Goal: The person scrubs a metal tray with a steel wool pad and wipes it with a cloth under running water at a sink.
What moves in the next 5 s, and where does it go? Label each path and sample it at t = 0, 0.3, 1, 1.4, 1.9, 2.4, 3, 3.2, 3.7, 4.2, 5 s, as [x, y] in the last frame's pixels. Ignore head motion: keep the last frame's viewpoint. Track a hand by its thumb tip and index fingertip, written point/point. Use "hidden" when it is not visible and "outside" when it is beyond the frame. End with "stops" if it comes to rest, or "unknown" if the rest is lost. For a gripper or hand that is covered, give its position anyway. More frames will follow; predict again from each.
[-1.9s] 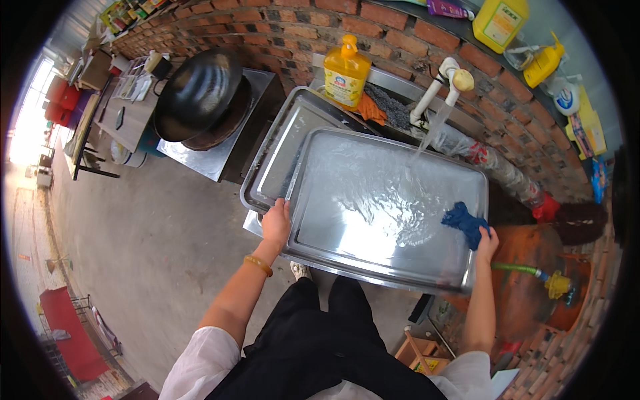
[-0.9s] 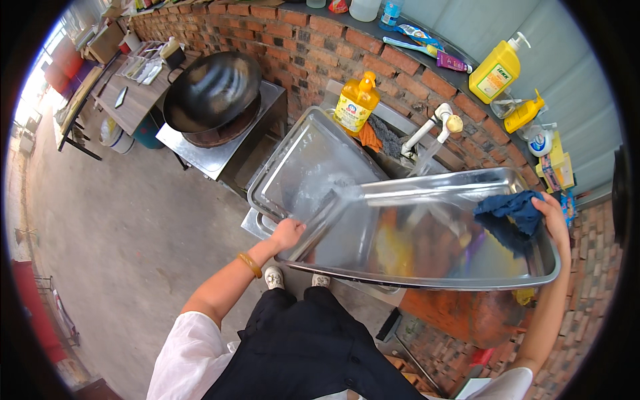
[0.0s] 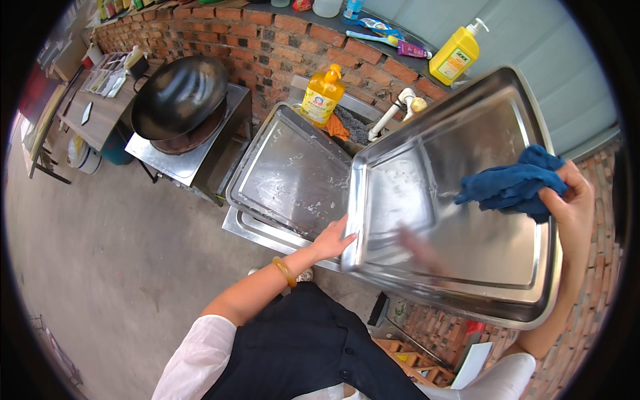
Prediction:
large rectangular steel tray: [450, 200] [421, 204] [287, 190] [308, 180] [303, 181] [301, 182] [301, 173] [304, 174] [307, 172] [305, 178] [309, 178]
blue cloth: [515, 186] [399, 177] [232, 153] [348, 145] [369, 159] [261, 118] [353, 183] [300, 148] [346, 181] [312, 151] [283, 210]
left hand: [355, 236]/[347, 214] [376, 140]/[394, 139] [235, 134]/[252, 146] [255, 160]/[245, 161] [241, 174]/[231, 174] [234, 178]/[228, 184] [247, 166]/[239, 173] [247, 161]/[240, 169] [240, 153]/[240, 168] [237, 164]/[246, 175] [231, 149]/[253, 169]
right hand: [544, 191]/[551, 194] [435, 159]/[439, 151] [259, 120]/[259, 120] [373, 125]/[363, 125] [371, 151]/[370, 150] [253, 127]/[261, 120] [365, 176]/[363, 184] [307, 141]/[303, 147] [338, 183]/[349, 186] [303, 153]/[308, 154] [279, 236]/[274, 232]

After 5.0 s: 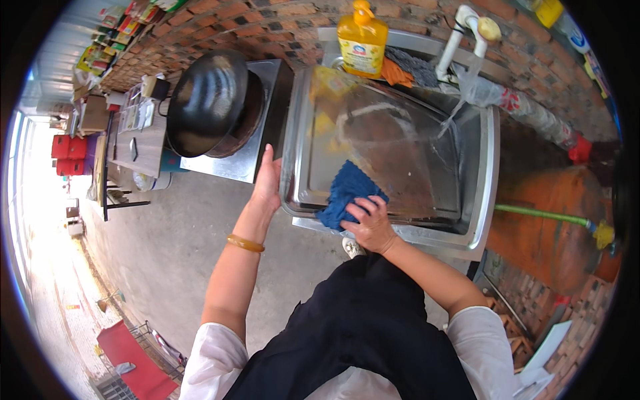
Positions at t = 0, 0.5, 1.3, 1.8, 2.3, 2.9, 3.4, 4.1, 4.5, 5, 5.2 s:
large rectangular steel tray: [372, 148] [374, 152] [363, 142] [361, 150] [353, 153] [356, 148] [354, 153] [362, 153] [363, 141] [362, 147] [366, 147]
blue cloth: [350, 195] [434, 206] [428, 112] [311, 162] [442, 142] [285, 71] [325, 82] [443, 167] [400, 139] [277, 159] [291, 188]
left hand: [269, 145]/[303, 156] [286, 145]/[297, 159] [248, 142]/[265, 153] [250, 147]/[263, 160] [249, 153]/[259, 165] [250, 163]/[263, 177] [250, 171]/[263, 183] [257, 159]/[268, 170] [269, 153]/[281, 159] [251, 145]/[283, 149] [276, 146]/[298, 158]
right hand: [351, 227]/[344, 224] [435, 224]/[431, 223] [436, 105]/[438, 99] [304, 191]/[311, 166] [433, 145]/[440, 146] [304, 76]/[309, 66] [335, 85]/[343, 81] [443, 170]/[445, 174] [391, 154]/[403, 143] [272, 184]/[271, 167] [296, 212]/[289, 203]

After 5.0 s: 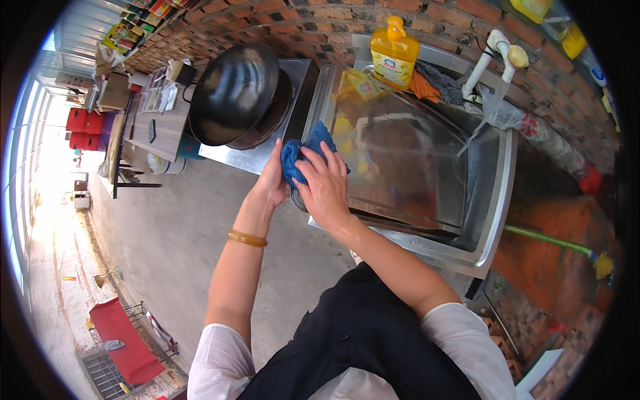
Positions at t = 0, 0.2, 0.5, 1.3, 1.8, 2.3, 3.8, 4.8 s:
large rectangular steel tray: [388, 155] [392, 156] [392, 156] [405, 155] [426, 182] [391, 170] [373, 177] [375, 181]
blue cloth: [305, 157] [315, 187] [362, 210] [461, 225] [398, 189] [438, 193] [464, 197] [437, 178]
left hand: [280, 140]/[310, 147] [304, 144]/[324, 158] [312, 152]/[319, 163] [339, 124]/[350, 138] [323, 150]/[337, 156] [292, 156]/[310, 161] [269, 190]/[282, 197] [270, 195]/[285, 201]
right hand: [297, 181]/[298, 164] [316, 211]/[311, 201] [373, 226]/[367, 221] [472, 226]/[474, 218] [387, 204]/[407, 192] [427, 196]/[439, 190] [463, 199]/[465, 201] [417, 188]/[424, 177]

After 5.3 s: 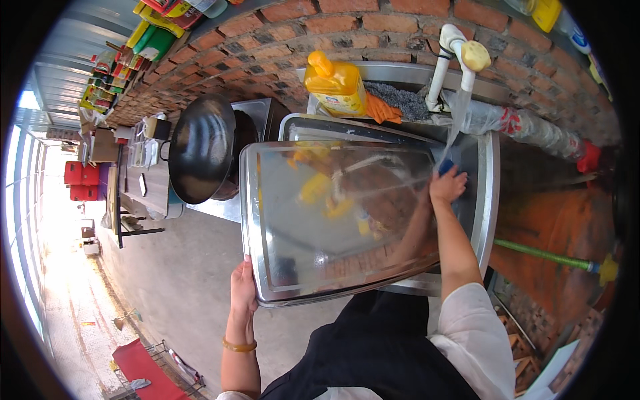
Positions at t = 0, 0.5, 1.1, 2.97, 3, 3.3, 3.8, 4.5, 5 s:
large rectangular steel tray: [340, 218] [345, 215] [396, 197] [400, 187] [397, 178] [362, 238] [359, 232] [382, 200] [391, 198]
blue cloth: [446, 168] [457, 179] hidden hidden hidden hidden hidden hidden hidden
left hand: [245, 258]/[261, 261] [248, 254]/[265, 256] [270, 228]/[283, 226] [245, 217]/[254, 200] [232, 214]/[248, 196] [192, 210]/[211, 188] [226, 222]/[235, 213] [279, 221]/[284, 220] [295, 224]/[293, 219]
right hand: [429, 170]/[446, 165] [439, 175]/[442, 188] [511, 171]/[503, 179] [589, 225]/[564, 213] [587, 221]/[563, 205] [554, 201]/[535, 179] [497, 203]/[487, 182] [492, 158]/[494, 151] [386, 218]/[402, 192]

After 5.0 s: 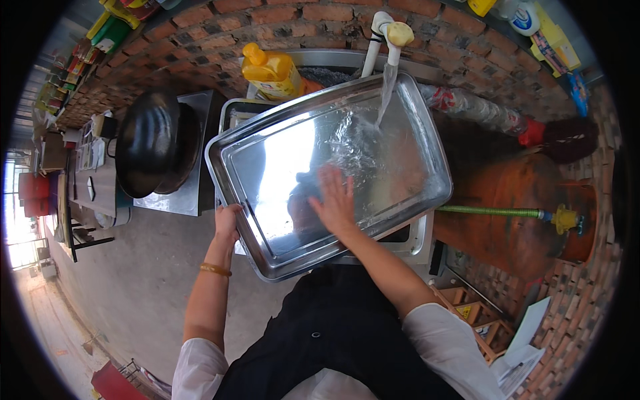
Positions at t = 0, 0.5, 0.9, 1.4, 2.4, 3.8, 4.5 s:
large rectangular steel tray: [330, 175] [334, 174] [331, 177] [359, 170] [260, 171] [286, 255] [362, 199]
left hand: [238, 206]/[236, 202] [247, 195]/[248, 197] [250, 195]/[254, 198] [254, 172]/[265, 187] [148, 174]/[154, 177] [183, 349]/[175, 334] [237, 181]/[255, 189]
right hand: [327, 193]/[339, 168] [301, 131]/[324, 110] [378, 154]/[390, 136] [486, 143]/[486, 140] [393, 149]/[392, 140] [431, 149]/[422, 147] [490, 260]/[478, 237]

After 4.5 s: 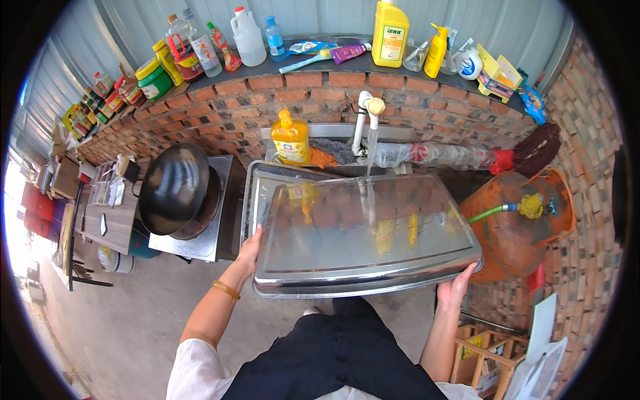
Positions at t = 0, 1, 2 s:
large rectangular steel tray: [362, 232] [418, 220] [225, 298]
left hand: [260, 223]/[272, 234] [312, 215]/[325, 225] [190, 368]/[206, 361]
right hand: [478, 263]/[465, 251] [551, 261]/[544, 246] [319, 174]/[308, 178]

